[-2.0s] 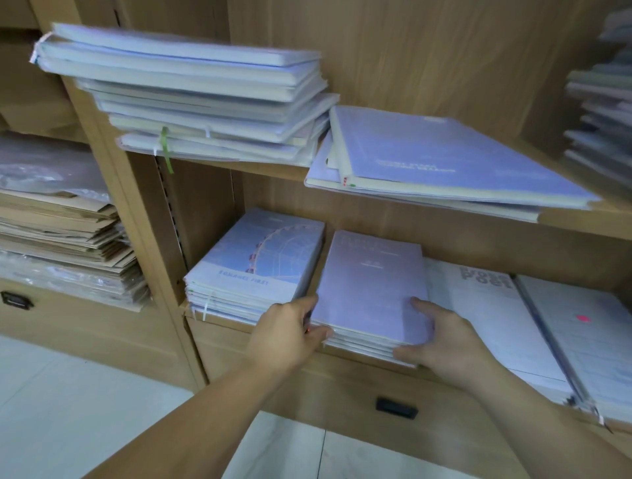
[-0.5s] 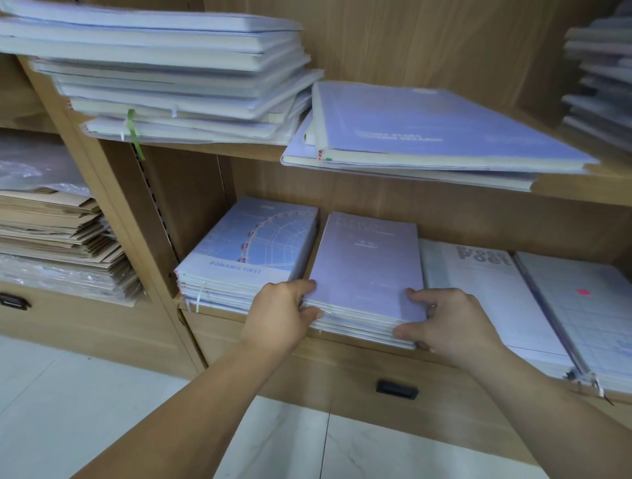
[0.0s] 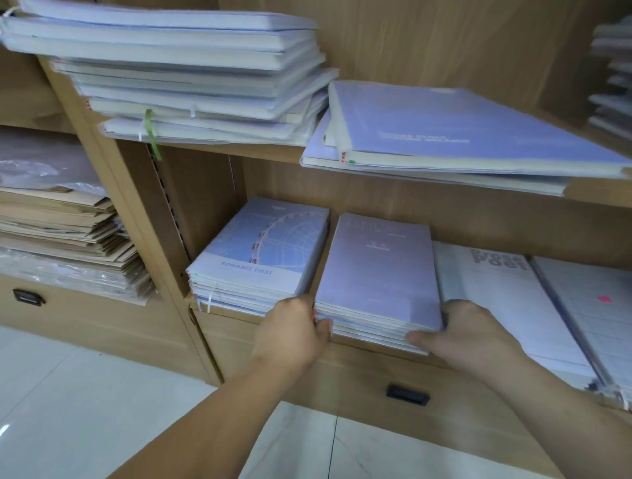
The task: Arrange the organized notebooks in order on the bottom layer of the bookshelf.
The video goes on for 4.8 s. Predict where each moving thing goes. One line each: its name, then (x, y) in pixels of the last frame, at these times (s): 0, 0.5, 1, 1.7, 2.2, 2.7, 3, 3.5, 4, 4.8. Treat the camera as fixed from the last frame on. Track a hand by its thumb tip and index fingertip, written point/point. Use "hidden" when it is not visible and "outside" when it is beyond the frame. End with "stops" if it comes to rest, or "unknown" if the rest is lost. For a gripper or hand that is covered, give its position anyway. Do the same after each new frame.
bunch of notebooks with blue gold-lettered cover: (449, 131) (449, 131) (449, 131) (449, 131) (432, 121) (515, 186) (500, 186) (502, 343) outside (480, 16)
left hand: (327, 317)/(308, 324) (335, 318)/(310, 324) (332, 323)/(309, 321) (305, 259)/(304, 251) (377, 88)/(317, 132) (456, 207)/(457, 214) (442, 178)/(430, 135) (415, 406)/(402, 334) outside (382, 78)/(363, 14)
right hand: (406, 334)/(430, 327) (398, 332)/(435, 347) (399, 341)/(430, 353) (442, 297)/(469, 323) (544, 129)/(547, 125) outside outside outside unknown

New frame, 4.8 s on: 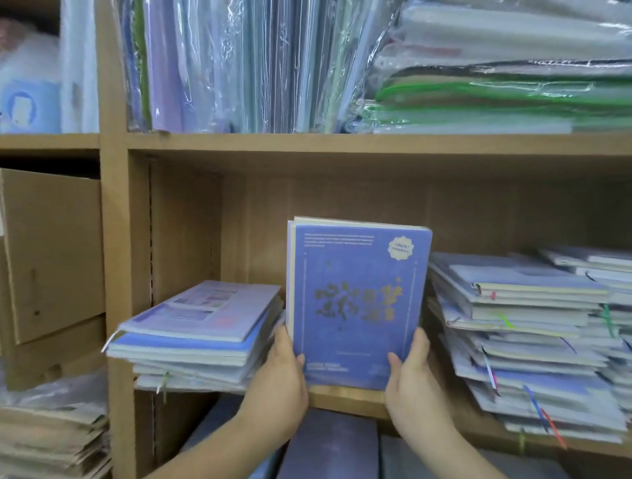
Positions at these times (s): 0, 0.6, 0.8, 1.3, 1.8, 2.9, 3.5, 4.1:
bunch of notebooks with blue gold-lettered cover: (357, 304) (355, 302) (355, 302) (317, 439) outside outside outside outside
left hand: (300, 353)/(291, 319) (301, 364)/(279, 315) (299, 366)/(285, 313) outside outside outside outside outside
right hand: (390, 359)/(417, 327) (383, 362)/(418, 318) (385, 364)/(430, 319) outside/(413, 459) outside outside outside outside

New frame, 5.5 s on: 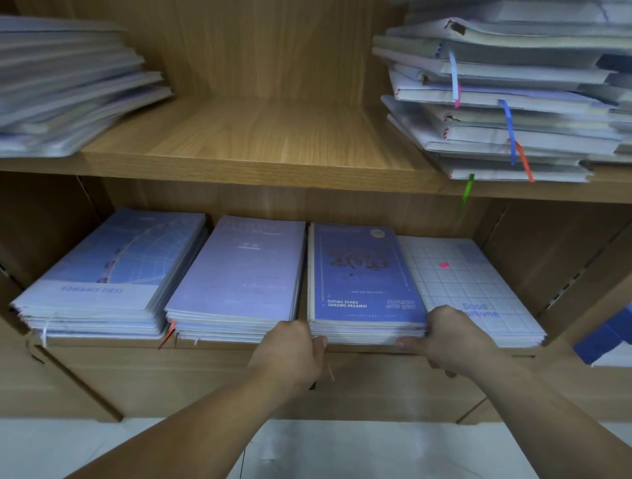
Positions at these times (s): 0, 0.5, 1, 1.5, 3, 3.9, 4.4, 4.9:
left hand: (324, 332)/(308, 342) (325, 328)/(307, 341) (326, 312)/(306, 327) (327, 314)/(305, 326) (319, 317)/(302, 319) (333, 321)/(302, 325) stops
right hand: (396, 341)/(429, 343) (399, 341)/(427, 349) (398, 329)/(430, 345) (401, 332)/(428, 338) (398, 334)/(416, 319) (393, 341)/(420, 340) (399, 331)/(430, 342) (401, 322)/(428, 342)

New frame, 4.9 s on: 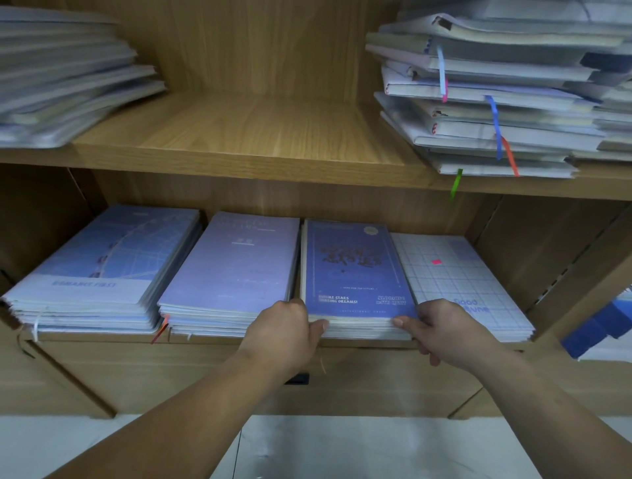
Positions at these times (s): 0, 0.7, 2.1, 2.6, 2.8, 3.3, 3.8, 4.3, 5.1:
bunch of notebooks with blue gold-lettered cover: (354, 270) (356, 270) (342, 240) stops
bunch of notebooks with lilac 'in the Wind' cover: (51, 28) (51, 28) (51, 28) (31, 69) (30, 65) (163, 102) outside (281, 37) (270, 56)
left hand: (323, 315)/(297, 324) (317, 326)/(296, 328) outside outside outside outside outside (103, 8)/outside (108, 18)/outside
right hand: (393, 317)/(419, 336) (390, 334)/(417, 345) outside outside outside outside/(177, 21) (279, 17)/outside (284, 75)/outside (250, 26)/outside

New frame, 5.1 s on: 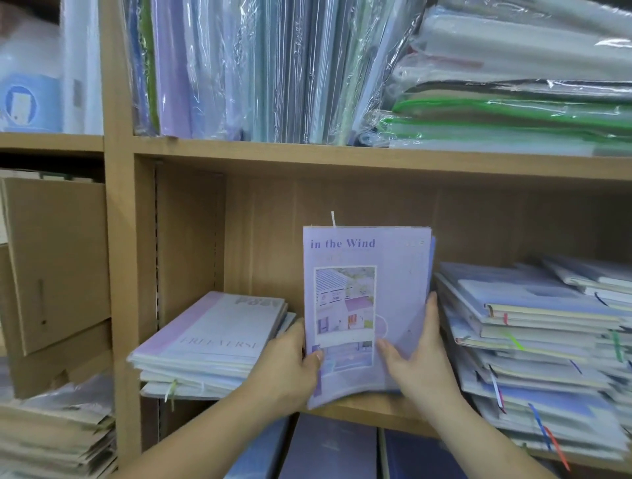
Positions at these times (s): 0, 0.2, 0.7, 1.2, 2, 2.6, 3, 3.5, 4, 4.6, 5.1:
bunch of notebooks with lilac 'in the Wind' cover: (367, 311) (369, 316) (371, 309) (359, 342) outside outside outside stops
left hand: (320, 347)/(325, 323) (323, 350)/(327, 316) (317, 340)/(323, 311) (297, 414)/(302, 365) outside outside outside outside outside outside outside
right hand: (379, 341)/(434, 292) (384, 351)/(433, 299) (393, 364)/(428, 312) (406, 440)/(428, 355) outside outside outside outside outside outside outside

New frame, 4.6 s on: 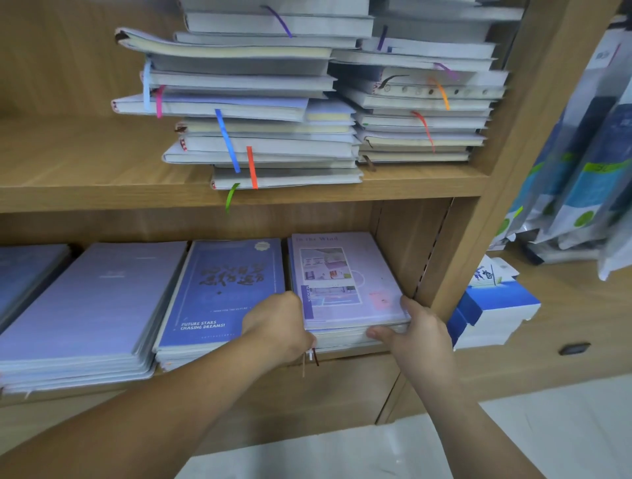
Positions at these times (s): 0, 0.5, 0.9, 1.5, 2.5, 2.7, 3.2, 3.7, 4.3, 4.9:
bunch of notebooks with lilac 'in the Wind' cover: (345, 281) (345, 280) (343, 279) (343, 278) (344, 282) (342, 282) (291, 309) hidden hidden hidden
left hand: (311, 336)/(291, 327) (321, 325)/(290, 335) (318, 324)/(294, 327) (314, 322)/(287, 337) (313, 330)/(291, 332) (303, 331)/(293, 332) (118, 428)/(124, 405) unknown
right hand: (370, 323)/(399, 298) (395, 310)/(405, 294) (385, 320)/(402, 303) (386, 319)/(407, 324) (382, 332)/(403, 332) (389, 337)/(412, 349) (141, 399)/(196, 368) unknown

